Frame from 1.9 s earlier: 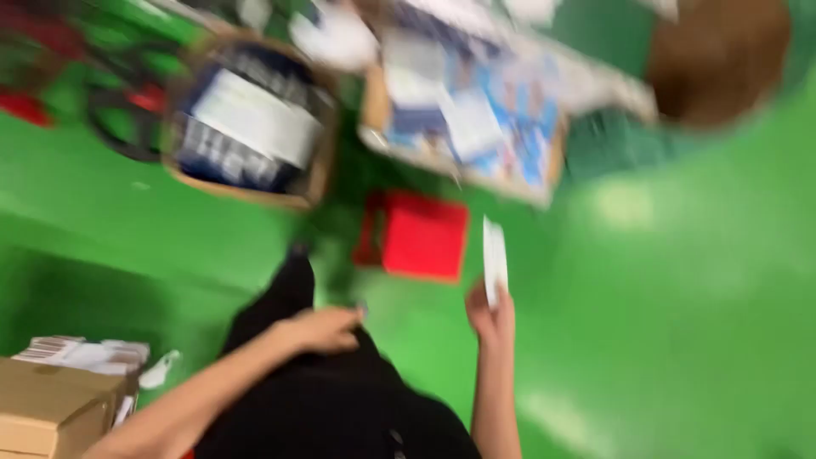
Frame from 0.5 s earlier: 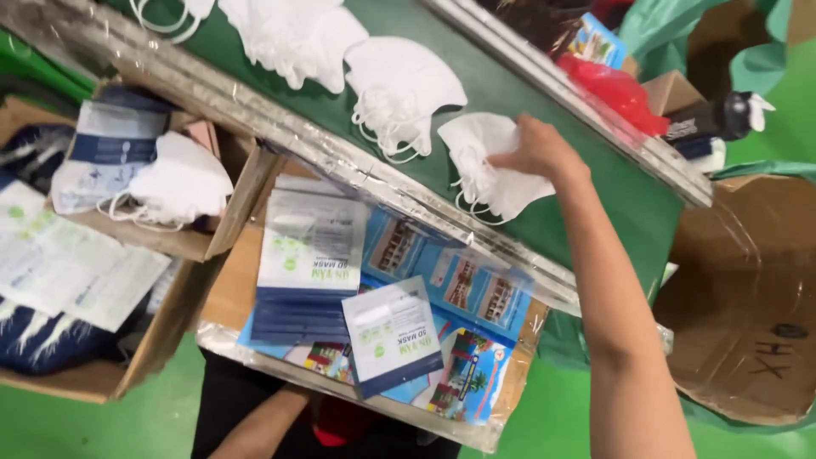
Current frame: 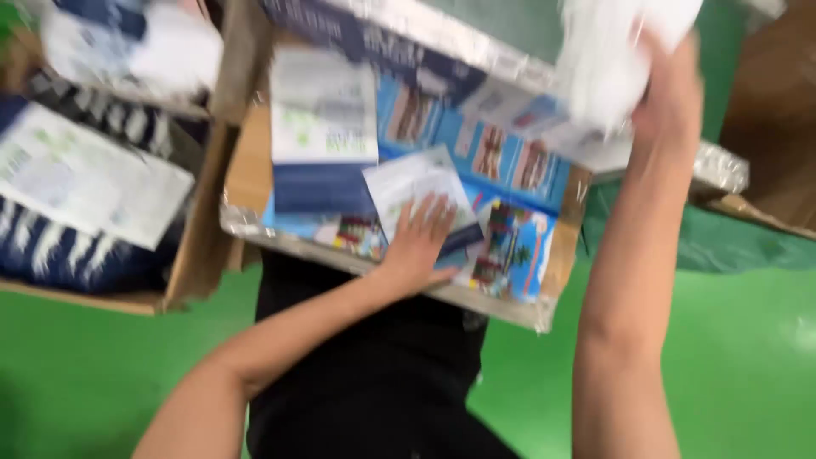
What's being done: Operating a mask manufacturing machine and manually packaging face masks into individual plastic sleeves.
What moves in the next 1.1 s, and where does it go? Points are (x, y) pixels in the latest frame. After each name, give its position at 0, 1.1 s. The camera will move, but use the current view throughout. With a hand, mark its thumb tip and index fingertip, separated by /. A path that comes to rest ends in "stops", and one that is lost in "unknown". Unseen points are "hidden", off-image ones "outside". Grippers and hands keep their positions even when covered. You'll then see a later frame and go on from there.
white and navy mask pouch: (421, 204) (438, 169)
stack of white masks: (615, 57) (505, 235)
left hand: (456, 259)/(456, 206) (485, 255)/(514, 181)
right hand: (603, 72)/(604, 46) (482, 252)/(537, 198)

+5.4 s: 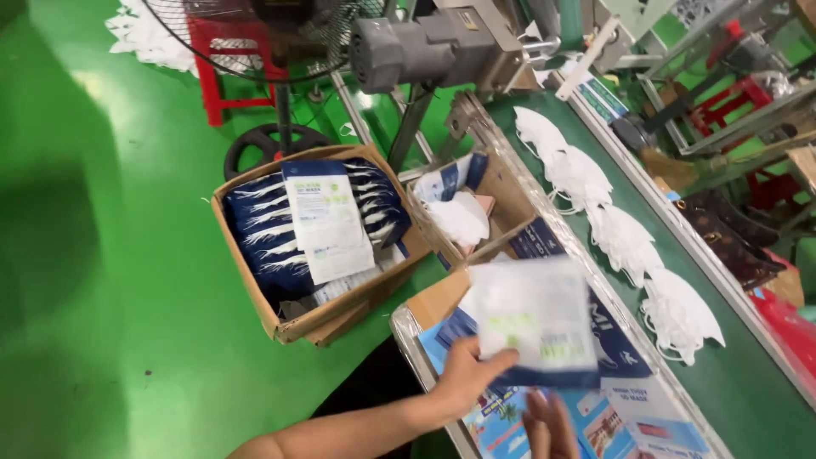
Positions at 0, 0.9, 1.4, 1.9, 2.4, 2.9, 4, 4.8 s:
white and navy mask pouch: (533, 323) outside outside outside hidden hidden hidden hidden
white and navy mask pouch: hidden (523, 321) (523, 321) (523, 321) (523, 321) (523, 321) (534, 319) (573, 351)
stack of white masks: (680, 315) (680, 315) (680, 315) (679, 313) (728, 453) outside (548, 375) (571, 428)
left hand: (519, 371)/(524, 364) (606, 416)/(603, 406) (600, 419)/(613, 388) (507, 383)/(542, 343) (672, 437)/(724, 420) outside/(641, 425) (525, 363)/(539, 359) (555, 392)/(545, 364)
right hand: (549, 447)/(558, 425) outside outside (687, 313)/(719, 311) outside/(714, 450) outside/(647, 450) (557, 390)/(557, 378) (566, 416)/(568, 408)

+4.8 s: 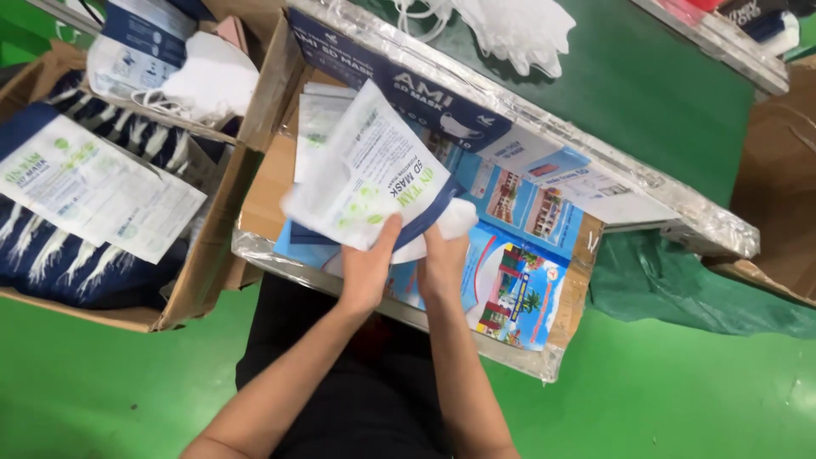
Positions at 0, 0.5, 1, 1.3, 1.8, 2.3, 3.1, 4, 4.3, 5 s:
white and navy mask pouch: (374, 172) (422, 197) (441, 250) (459, 257) (722, 93) stops
white and navy mask pouch: (321, 147) (321, 147) (321, 147) (321, 147) (321, 147) (321, 147) (321, 147) (321, 147) (321, 147) (354, 138)
stack of white masks: (440, 227) (482, 223) hidden hidden hidden hidden hidden hidden hidden hidden
stack of white masks: (516, 32) (516, 32) (516, 32) (516, 32) (516, 32) (563, 47) (452, 214) (468, 220) (441, 245) (426, 203)
single white mask: hidden hidden hidden hidden hidden (505, 45) (522, 48) hidden hidden hidden
left hand: (393, 218)/(375, 194) (435, 272)/(440, 251) (412, 221)/(411, 212) (435, 240)/(430, 233) (385, 252)/(392, 205) (509, 205)/(520, 137) (435, 212)/(432, 190) (451, 227)/(465, 183) (413, 228)/(422, 215) (399, 194)/(398, 188)
right hand: (431, 219)/(435, 207) (466, 229)/(467, 211) (494, 242)/(497, 220) (488, 237)/(513, 191) (602, 44)/(615, 19) (545, 66)/(554, 51) (560, 45)/(574, 33) (470, 238)/(483, 206) (457, 243)/(462, 223) (429, 199)/(444, 187)

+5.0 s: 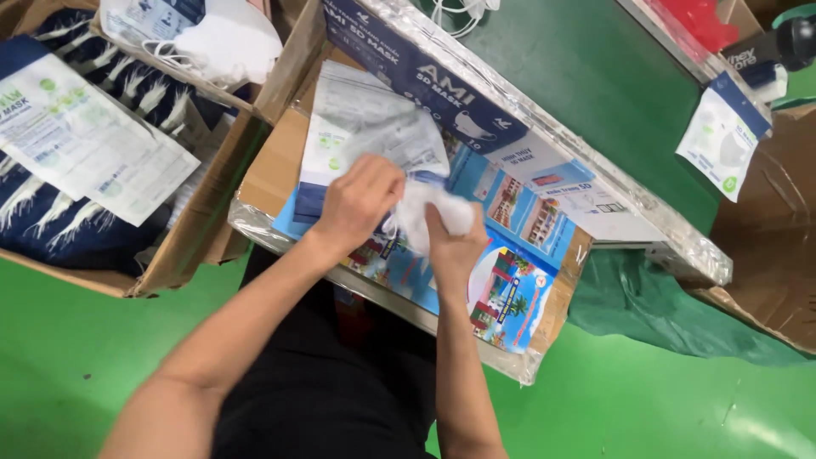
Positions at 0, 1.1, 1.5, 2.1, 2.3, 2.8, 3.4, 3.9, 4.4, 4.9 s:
white and navy mask pouch: (383, 147) (455, 257) (460, 259) (757, 199) (711, 146) stops
white and navy mask pouch: hidden (373, 169) (373, 169) (373, 169) (373, 169) (373, 169) (373, 169) (373, 169) (360, 161) (421, 204)
stack of white masks: (431, 213) (485, 263) hidden hidden hidden hidden hidden hidden hidden hidden
stack of white masks: (465, 10) (465, 10) (465, 10) (465, 10) (465, 10) (589, 79) (489, 258) (488, 299) (408, 236) (488, 251)
left hand: (404, 200)/(404, 194) (455, 248)/(462, 221) (438, 231)/(435, 220) (389, 257)/(397, 204) (372, 251)/(389, 204) (533, 211)/(556, 148) (457, 269)/(477, 207) (442, 266)/(452, 252) (373, 223)/(377, 214) (431, 250)/(431, 244)
right hand: (429, 208)/(444, 197) (475, 268)/(477, 253) (507, 249)/(505, 232) (770, 221)/outside (609, 70)/(624, 55) (549, 111)/(564, 90) (450, 271)/(499, 216) (461, 277)/(473, 255) (420, 231)/(423, 215) (456, 233)/(472, 223)

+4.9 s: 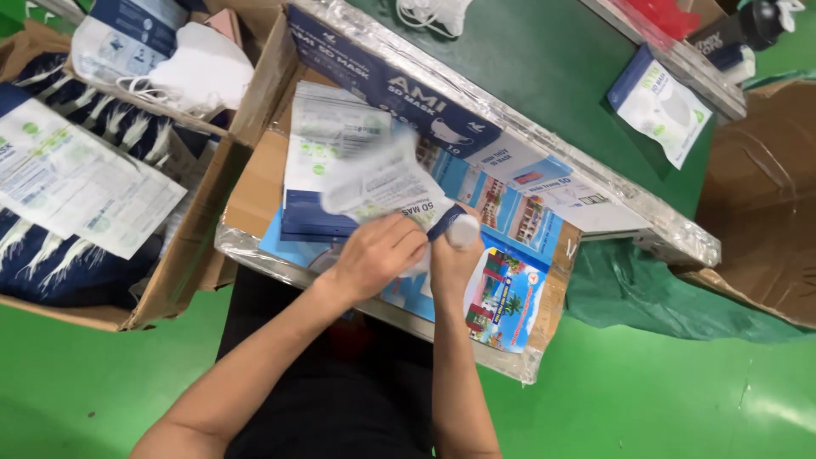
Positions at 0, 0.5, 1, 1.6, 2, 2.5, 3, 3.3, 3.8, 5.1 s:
white and navy mask pouch: (389, 191) (356, 169) (441, 226) (441, 250) (685, 194) (710, 141) stops
white and navy mask pouch: (325, 153) (325, 153) (325, 153) (325, 153) (325, 153) (325, 153) (325, 153) (325, 153) (325, 153) (373, 172)
stack of white masks: (456, 231) (401, 238) (468, 241) hidden hidden hidden hidden hidden hidden hidden
stack of white masks: (433, 13) (433, 13) (433, 13) (433, 13) (433, 13) (512, 69) (466, 226) (439, 234) (444, 270) (427, 238)
left hand: (405, 237)/(405, 231) (374, 217)/(364, 196) (422, 224)/(433, 184) (415, 222)/(404, 225) (389, 257)/(389, 207) (407, 253)/(417, 207) (441, 224)/(462, 185) (424, 251)/(438, 194) (416, 254)/(425, 239) (387, 230)/(377, 208)
right hand: (434, 222)/(449, 211) (414, 237)/(410, 225) (448, 245)/(452, 225) (478, 236)/(506, 198) (680, 196)/(738, 199) (515, 74)/(546, 58) (492, 240)/(525, 190) (430, 259)/(467, 199) (429, 263)/(438, 236) (423, 225)/(428, 210)

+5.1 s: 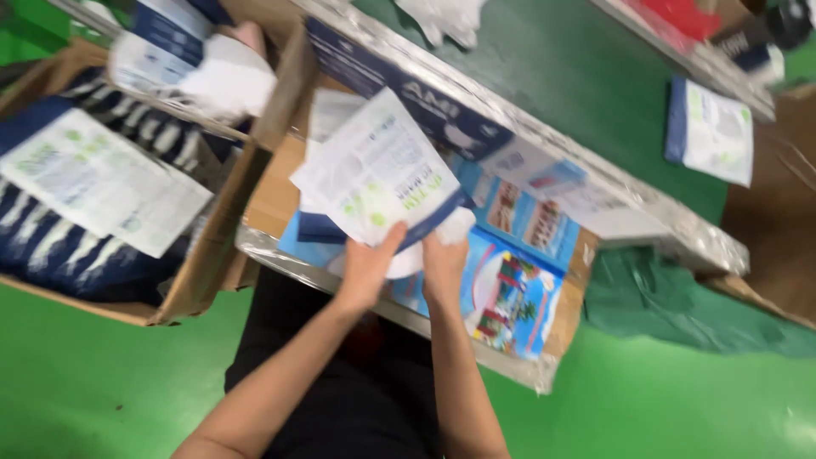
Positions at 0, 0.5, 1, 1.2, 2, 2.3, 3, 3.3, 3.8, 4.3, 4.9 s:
white and navy mask pouch: (383, 172) (403, 179) (365, 230) (443, 263) (452, 261) (745, 167) stops
stack of white masks: (436, 238) (462, 213) hidden hidden hidden hidden hidden hidden hidden hidden hidden
stack of white masks: (441, 19) (441, 19) (441, 19) (441, 19) (441, 19) (441, 19) (551, 80) (587, 72) (479, 240) (474, 253) (399, 276)
left hand: (396, 229)/(386, 207) (427, 286)/(431, 268) (448, 275)/(446, 261) (440, 258)/(442, 242) (430, 247)/(424, 238) (360, 253)/(374, 211) (486, 253)/(502, 221) (544, 284)/(569, 256) (452, 249)/(469, 215) (454, 259)/(465, 195) (374, 233)/(374, 227)
right hand: (432, 225)/(438, 211) (449, 228)/(450, 209) (429, 276)/(424, 252) (429, 267)/(424, 254) (480, 249)/(509, 213) (624, 90)/(648, 62) (548, 98)/(564, 85) (569, 103)/(575, 93) (494, 259)/(534, 214) (469, 267)/(482, 229) (435, 247)/(432, 234)

